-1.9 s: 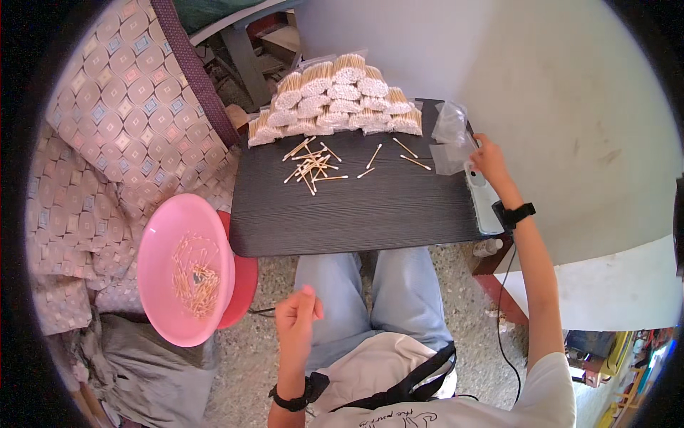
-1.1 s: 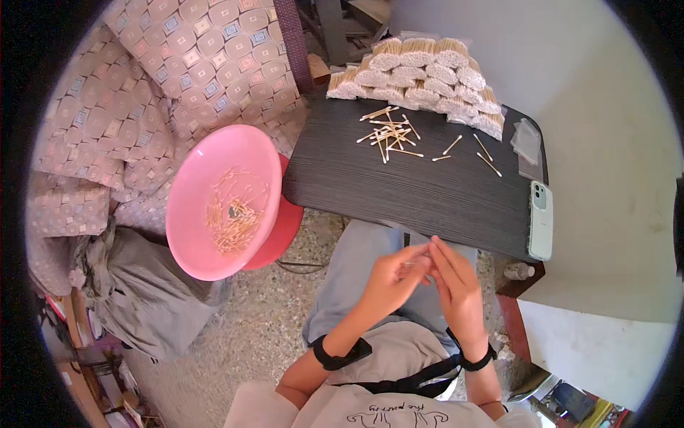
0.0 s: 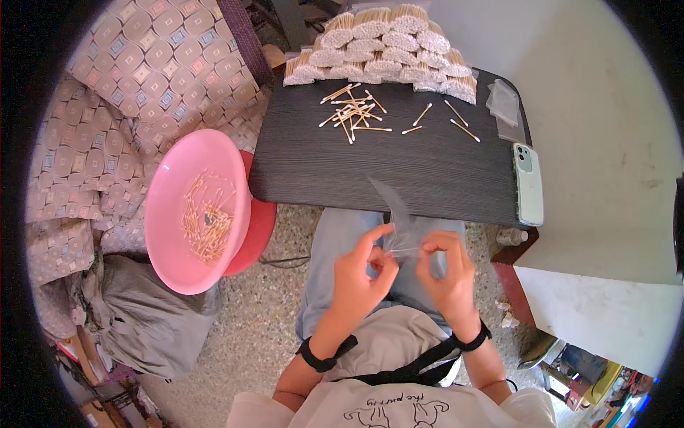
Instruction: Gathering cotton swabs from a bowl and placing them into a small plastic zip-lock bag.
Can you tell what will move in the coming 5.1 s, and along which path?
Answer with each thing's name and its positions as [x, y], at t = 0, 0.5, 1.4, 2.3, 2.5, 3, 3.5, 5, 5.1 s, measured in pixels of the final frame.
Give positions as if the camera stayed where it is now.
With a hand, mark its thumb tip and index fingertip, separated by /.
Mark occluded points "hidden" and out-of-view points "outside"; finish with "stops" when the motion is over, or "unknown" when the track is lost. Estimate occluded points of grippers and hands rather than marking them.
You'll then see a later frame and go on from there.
small clear zip-lock bag: [398, 219] [440, 237] [395, 224] [382, 182] stops
left hand: [391, 261]/[390, 229] [420, 285]/[413, 238] [358, 216]/[357, 208] [333, 210]/[327, 191] [319, 223]/[316, 207] [362, 221]/[367, 210] [365, 232]/[371, 225] [375, 244]/[380, 239] [376, 244]/[381, 239]
right hand: [422, 255]/[429, 241] [448, 239]/[444, 228] [434, 231]/[428, 215] [465, 122]/[467, 119] [462, 121]/[466, 118] [429, 133]/[426, 127] [421, 129]/[424, 127] [399, 127]/[402, 122] [386, 124]/[389, 118]

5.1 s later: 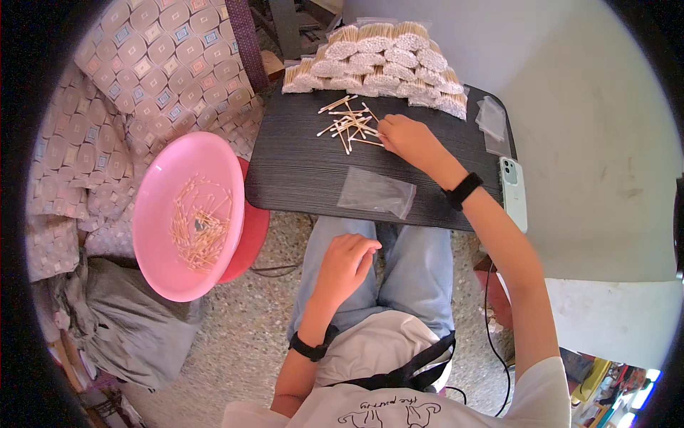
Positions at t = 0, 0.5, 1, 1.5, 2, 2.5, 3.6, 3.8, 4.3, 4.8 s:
bunch of cotton swabs: [351, 123] [348, 125] [342, 125] [370, 140] [391, 145] [402, 148] [398, 143] [400, 145] [409, 147] [436, 125]
right hand: [380, 136]/[383, 130] [342, 149]/[337, 105] [328, 149]/[324, 105] [365, 142]/[367, 125] [379, 135]/[393, 110] [401, 166]/[402, 129] [413, 149]/[414, 144] [411, 145]/[412, 141] [420, 158]/[426, 147] [431, 145]/[436, 146]

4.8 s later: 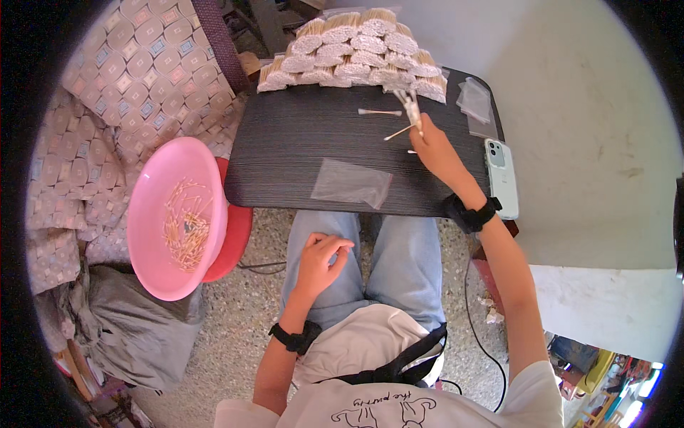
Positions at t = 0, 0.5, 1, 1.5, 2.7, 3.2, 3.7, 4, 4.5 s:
bunch of cotton swabs: [411, 110] [445, 128] [447, 144] [439, 155] [443, 161] [428, 169] [437, 168] [443, 168] [453, 187]
left hand: [342, 250]/[349, 246] [372, 240]/[379, 235] [458, 188]/[419, 140] [451, 165]/[443, 143] [446, 158]/[453, 151] [434, 160]/[442, 162] [439, 160]/[443, 162] [433, 150]/[437, 142] [454, 195]/[439, 154]
right hand: [407, 131]/[414, 132] [432, 133]/[427, 141] [432, 143]/[423, 149] [430, 155]/[430, 146] [419, 163]/[418, 154] [416, 185]/[414, 178] [413, 172]/[411, 167] [431, 151]/[424, 156] [478, 154]/[463, 181]

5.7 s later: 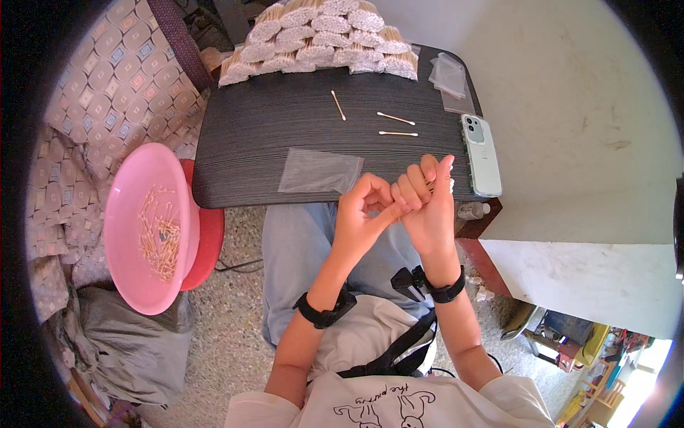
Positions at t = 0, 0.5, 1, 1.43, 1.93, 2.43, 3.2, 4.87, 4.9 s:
bunch of cotton swabs: [427, 188] [419, 199] [412, 206] [394, 223] [396, 230] [393, 219] [383, 220] [369, 186] [370, 186]
left hand: [406, 210]/[393, 194] [413, 232]/[395, 164] [403, 224]/[400, 210] [404, 231]/[392, 233] [395, 243]/[395, 236] [390, 208]/[404, 214] [374, 192]/[372, 207] [348, 186]/[342, 184] [348, 186]/[343, 184]
right hand: [455, 153]/[432, 179] [414, 171]/[402, 205] [392, 184]/[392, 194] [390, 204]/[391, 195] [391, 235]/[399, 221] [395, 214]/[407, 215] [381, 228]/[389, 221] [376, 198]/[380, 202] [376, 198]/[382, 203]

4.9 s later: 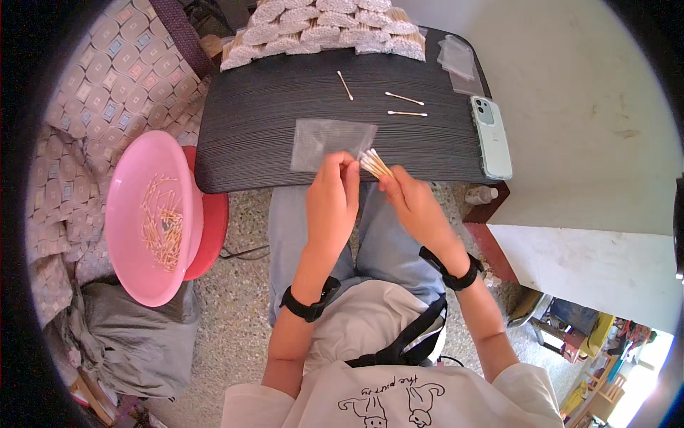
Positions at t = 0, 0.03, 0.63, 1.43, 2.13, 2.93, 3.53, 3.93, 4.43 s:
small clear zip-lock bag: [332, 143] [334, 141] [355, 158] [363, 188] [366, 177] [346, 184] [335, 182] [336, 183] [343, 177]
bunch of cotton swabs: [377, 167] [378, 167] [379, 162] [376, 190] [366, 188] [344, 198] [331, 198] [333, 202] [339, 197]
left hand: [356, 167]/[350, 165] [356, 167]/[350, 165] [386, 192]/[383, 184] [370, 181]/[368, 174] [362, 164]/[360, 158] [326, 171]/[325, 170] [313, 168]/[314, 170] [320, 170]/[322, 171] [318, 156]/[322, 160]
right hand: [385, 179]/[389, 184] [385, 180]/[391, 185] [389, 175]/[391, 170] [383, 193]/[381, 173] [385, 182]/[376, 154] [523, 162]/[515, 140] [587, 219]/[586, 209] [576, 216]/[574, 201] [486, 115]/[476, 87]

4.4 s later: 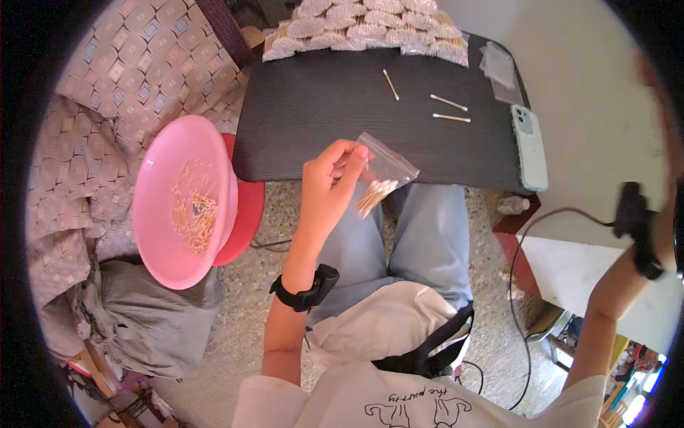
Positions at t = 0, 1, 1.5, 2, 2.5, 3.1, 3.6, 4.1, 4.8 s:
small clear zip-lock bag: [382, 175] [389, 173] [385, 179] [385, 192] [386, 193] [391, 194] [395, 195] [389, 195] [379, 193]
bunch of cotton swabs: [375, 196] [386, 182] [381, 190] [383, 206] [383, 212] [384, 210] [389, 211] [382, 212] [379, 204]
pair of cotton swabs: [450, 110] [432, 120] [417, 170] [395, 186] [397, 185] [424, 162] [407, 178] [388, 196] [378, 200]
left hand: [358, 155]/[360, 159] [376, 164]/[375, 164] [375, 169]/[374, 166] [380, 172]/[380, 170] [380, 174]/[380, 173] [379, 180]/[384, 174] [382, 181]/[386, 172] [375, 176]/[380, 170] [371, 171]/[373, 162]
right hand: [518, 123]/[509, 96] [445, 132]/[449, 127] [441, 168]/[434, 169] [418, 180]/[412, 177] [408, 160]/[404, 162] [440, 138]/[433, 138] [422, 157]/[419, 153] [413, 183]/[403, 176] [400, 191]/[391, 183]

